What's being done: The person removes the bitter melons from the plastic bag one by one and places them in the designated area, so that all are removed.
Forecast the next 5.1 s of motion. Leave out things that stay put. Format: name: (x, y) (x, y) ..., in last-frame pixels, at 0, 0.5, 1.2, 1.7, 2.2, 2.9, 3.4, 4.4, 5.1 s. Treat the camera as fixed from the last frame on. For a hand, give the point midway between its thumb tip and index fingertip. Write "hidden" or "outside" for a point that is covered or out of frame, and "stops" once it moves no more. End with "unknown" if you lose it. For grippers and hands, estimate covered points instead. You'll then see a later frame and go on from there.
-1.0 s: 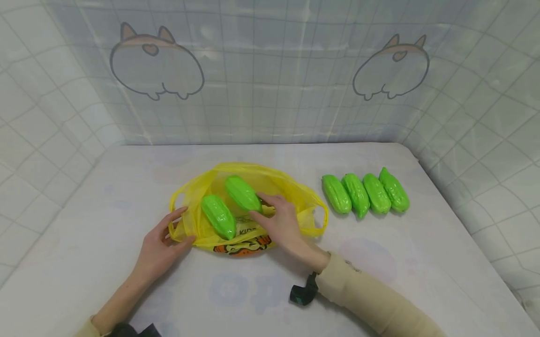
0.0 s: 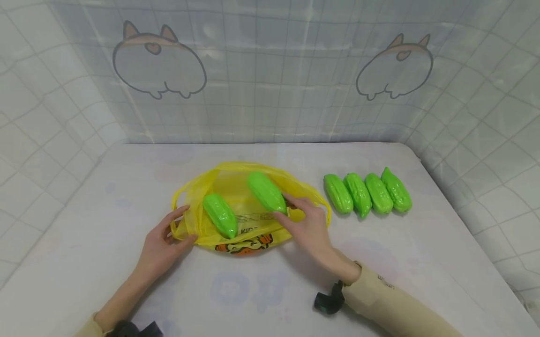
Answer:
green bitter melon: (267, 193) (279, 191) (302, 187) (309, 186) (320, 185) (343, 182) (365, 181) (410, 180) (416, 187)
right hand: (271, 205) (284, 205) (306, 201) (313, 201) (325, 198) (350, 195) (371, 195) (416, 194) (422, 198)

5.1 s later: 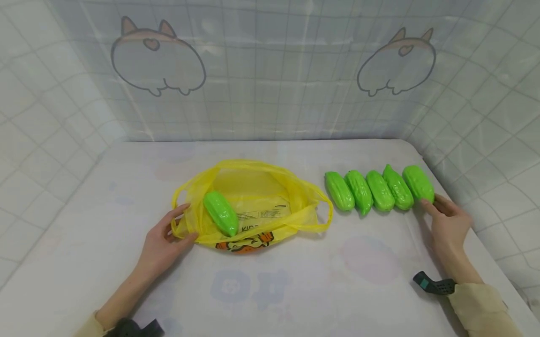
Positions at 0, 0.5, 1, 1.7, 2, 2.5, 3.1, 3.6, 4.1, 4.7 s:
right hand: (424, 196) (421, 199) (420, 200) (421, 201) (422, 201) (424, 201) (433, 196) (409, 195) (377, 192) (324, 194)

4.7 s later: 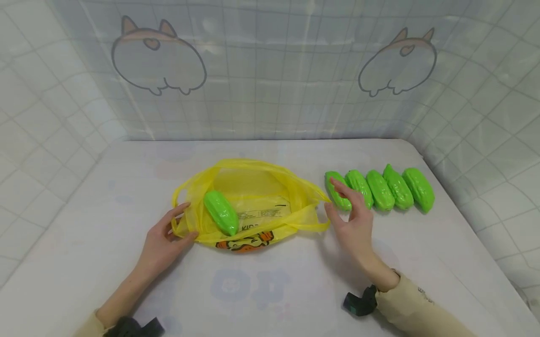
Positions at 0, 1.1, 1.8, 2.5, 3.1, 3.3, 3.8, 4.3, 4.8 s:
green bitter melon: (222, 213) (222, 213) (222, 213) (220, 211) (219, 209) (219, 209) (220, 209) (223, 209) (232, 204)
right hand: (324, 194) (249, 210) (228, 219) (220, 221) (219, 221) (218, 221) (220, 222) (223, 220) (233, 215)

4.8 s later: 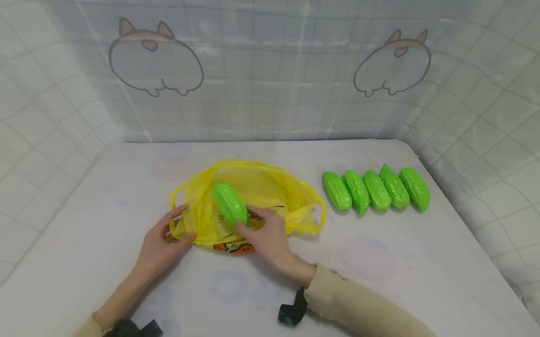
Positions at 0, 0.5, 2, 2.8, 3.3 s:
green bitter melon: (230, 205) (247, 202) (316, 201) (352, 217) (353, 231)
right hand: (232, 217) (247, 214) (320, 219) (357, 231) (360, 242)

